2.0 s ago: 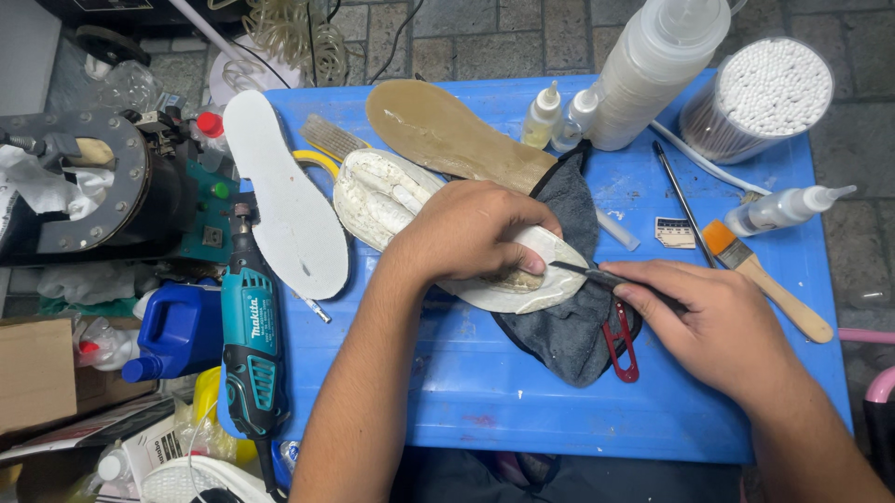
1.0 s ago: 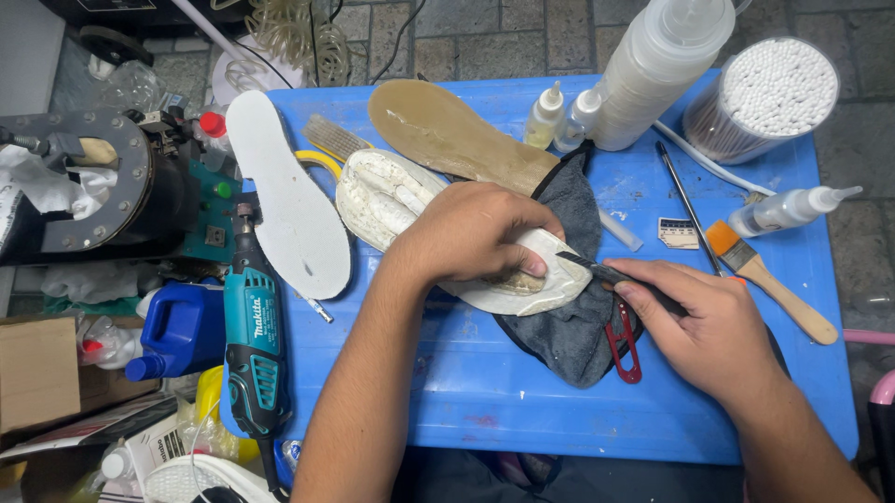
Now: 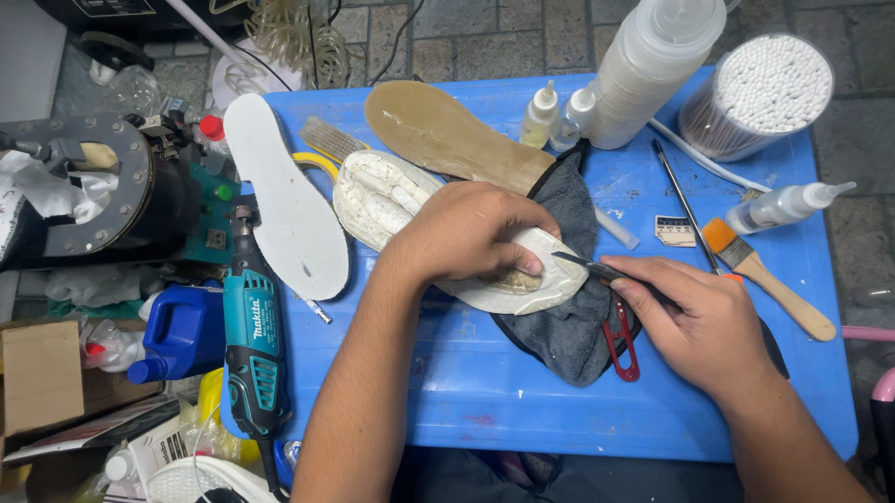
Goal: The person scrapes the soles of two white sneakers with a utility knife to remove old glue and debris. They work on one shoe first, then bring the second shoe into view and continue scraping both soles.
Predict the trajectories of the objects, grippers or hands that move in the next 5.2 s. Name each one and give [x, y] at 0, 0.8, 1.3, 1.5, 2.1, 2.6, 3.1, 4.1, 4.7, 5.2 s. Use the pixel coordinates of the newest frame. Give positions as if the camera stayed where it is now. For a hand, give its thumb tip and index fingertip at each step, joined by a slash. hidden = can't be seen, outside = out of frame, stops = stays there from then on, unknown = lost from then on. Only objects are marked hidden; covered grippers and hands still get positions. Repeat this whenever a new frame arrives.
black utility knife: [624, 281] [621, 281] [626, 285] [618, 283] [630, 288] [632, 290] [632, 298] [627, 290] [623, 294] [626, 300]
left hand: [540, 278]/[551, 234] [540, 277]/[554, 235] [539, 276]/[554, 236] [540, 275]/[556, 236] [540, 275]/[557, 240] [539, 276]/[558, 240] [539, 276]/[558, 240] [533, 235]/[534, 218] [536, 238]/[540, 226] [535, 235]/[541, 228]
right hand: [619, 289]/[609, 258] [615, 288]/[607, 260] [621, 293]/[610, 263] [615, 291]/[607, 263] [631, 296]/[618, 267] [631, 300]/[619, 271] [632, 308]/[618, 279] [612, 295]/[605, 259] [610, 305]/[595, 267] [617, 307]/[602, 267]

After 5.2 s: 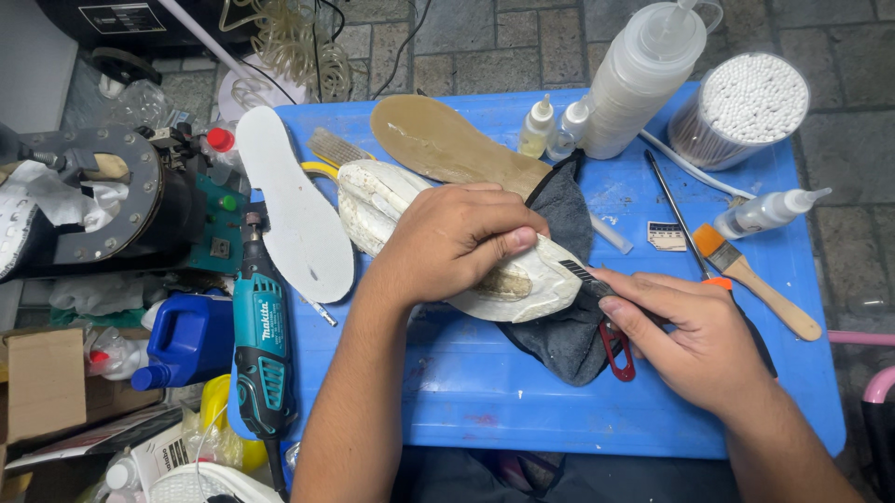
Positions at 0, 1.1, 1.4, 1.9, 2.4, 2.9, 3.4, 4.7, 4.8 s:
white sneaker sole: [456, 243] [455, 252] [454, 254] [453, 255] [452, 253] [454, 247] [460, 225] [461, 234] [462, 234]
black utility knife: [620, 302] [622, 313] [614, 316] [612, 312] [611, 318] [612, 328] [612, 282] [607, 294] [607, 294]
left hand: [531, 239]/[536, 233] [538, 260]/[545, 252] [538, 262]/[542, 253] [538, 267]/[539, 258] [541, 268]/[542, 259] [539, 256]/[542, 248] [531, 212]/[528, 200] [538, 223]/[537, 220] [538, 219]/[538, 219]
right hand: [611, 308]/[596, 270] [613, 323]/[587, 291] [609, 329]/[583, 299] [599, 322]/[575, 296] [600, 327]/[580, 303] [598, 334]/[580, 309] [614, 274]/[597, 245] [602, 289]/[589, 261] [604, 292]/[591, 264]

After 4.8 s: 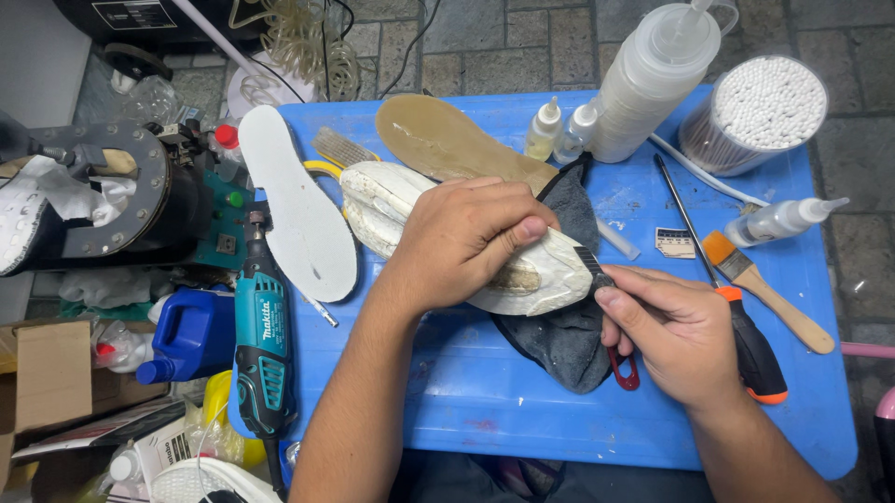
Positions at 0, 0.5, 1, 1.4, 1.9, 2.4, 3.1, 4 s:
white sneaker sole: [464, 239] [470, 240] [505, 242] [570, 272] [610, 171] [592, 191] [440, 195] [455, 197]
black utility knife: [611, 302] [621, 297] [673, 284] [734, 267] [676, 285] [664, 295] [585, 315] [536, 316]
left hand: [543, 225]/[542, 225] [531, 213]/[546, 184] [545, 241]/[546, 200] [523, 273]/[522, 253] [541, 184]/[573, 191] [546, 234]/[581, 229] [437, 206]/[472, 167] [475, 221]/[467, 156]
right hand: [608, 299]/[595, 270] [618, 301]/[607, 281] [623, 278]/[624, 258] [714, 231]/[698, 226] [626, 266]/[651, 216] [615, 295]/[631, 237] [571, 329]/[567, 296] [519, 325]/[502, 302]

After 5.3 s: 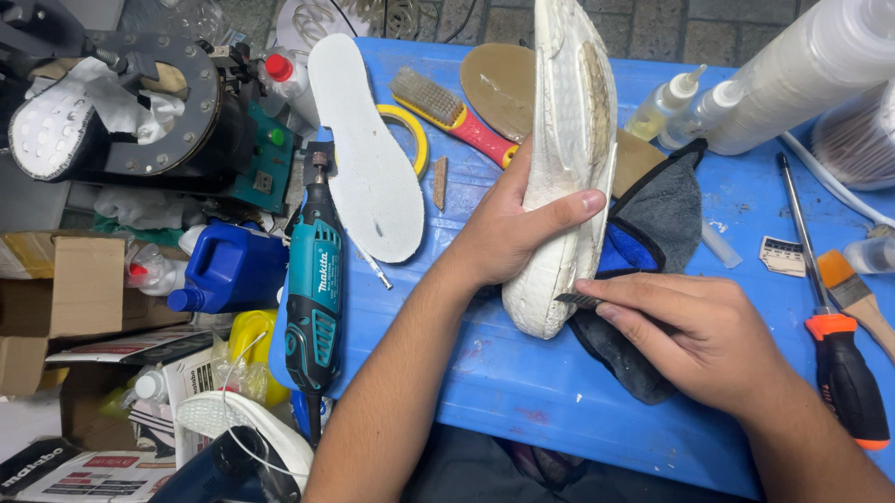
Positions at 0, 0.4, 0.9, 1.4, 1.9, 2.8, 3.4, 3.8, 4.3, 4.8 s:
white sneaker sole: [564, 168] [512, 149] [494, 151] [493, 148] [500, 154] stops
black utility knife: [629, 314] [607, 320] [603, 316] [604, 318] [604, 319] [608, 333] [608, 321] stops
left hand: [594, 202]/[583, 125] [512, 153]/[525, 108] [483, 152]/[502, 111] [448, 164]/[498, 113] [456, 181]/[496, 117] [442, 172]/[497, 119] [422, 156]/[486, 106] [423, 165]/[487, 112] [432, 161]/[498, 110] [428, 163]/[491, 112]

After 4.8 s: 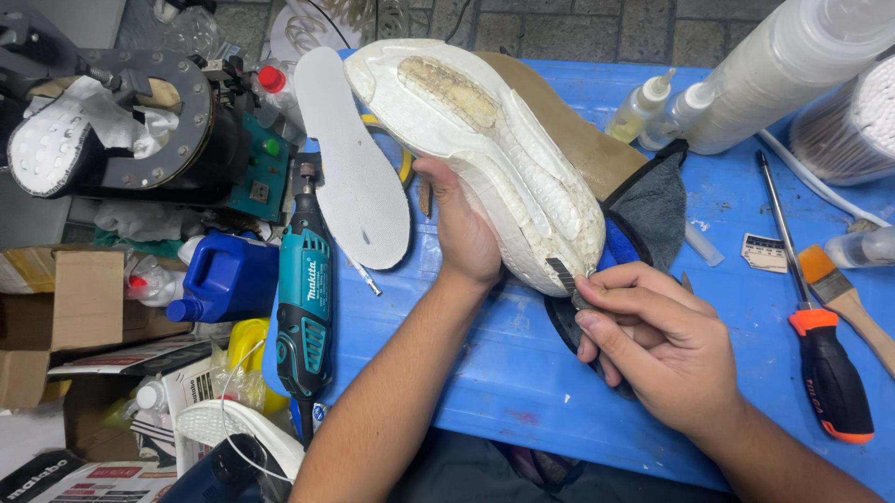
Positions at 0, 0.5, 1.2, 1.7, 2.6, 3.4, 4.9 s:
white sneaker sole: [485, 162] [489, 157] [481, 156] [486, 159] [485, 156] [517, 150] [518, 154]
black utility knife: [594, 321] [600, 314] [598, 317] [596, 317] [597, 322] [638, 308] [628, 317]
left hand: [414, 168]/[478, 114] [421, 164]/[490, 112] [409, 163]/[475, 109] [420, 164]/[489, 114] [418, 163]/[487, 113] [472, 146]/[523, 111] [484, 152]/[521, 114]
right hand: [591, 322]/[574, 292] [594, 317]/[584, 284] [594, 319]/[584, 286] [588, 319]/[578, 292] [595, 326]/[577, 292] [596, 299]/[603, 278] [579, 309]/[592, 292]

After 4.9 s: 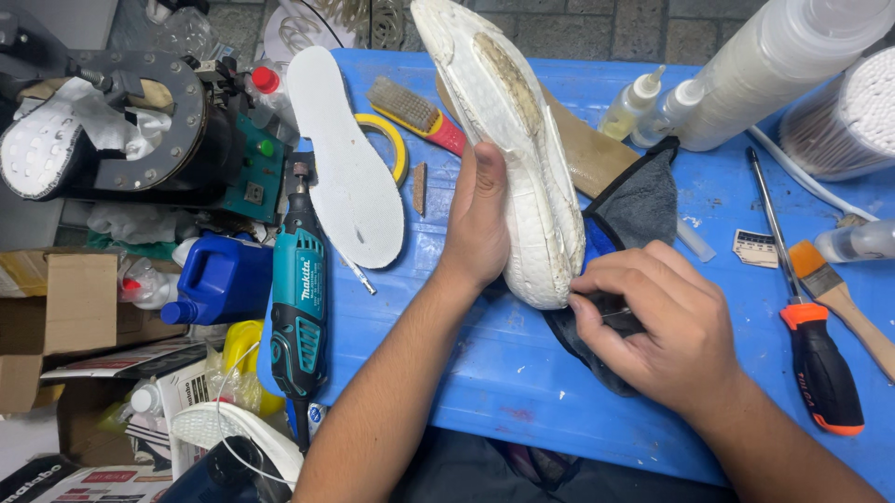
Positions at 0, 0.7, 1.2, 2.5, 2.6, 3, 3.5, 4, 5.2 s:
white sneaker sole: [513, 151] [518, 155] [524, 152] [489, 149] [486, 148] [481, 147] [481, 146] [479, 146] [497, 164]
black utility knife: [622, 310] [617, 299] [634, 304] [606, 303] [601, 304] [591, 309] [585, 315] [614, 314] [645, 296]
left hand: [480, 149]/[516, 112] [491, 153]/[507, 101] [506, 166]/[520, 110] [438, 146]/[518, 107] [440, 149]/[513, 102] [434, 148]/[507, 102] [432, 149]/[506, 99] [419, 146]/[501, 95] [422, 129]/[519, 97]
right hand: [575, 303]/[587, 286] [575, 285]/[590, 278] [566, 292]/[587, 285] [602, 299]/[597, 271] [598, 300]/[593, 273] [589, 309]/[581, 282] [585, 312]/[574, 289] [608, 300]/[599, 270] [617, 297]/[616, 272]

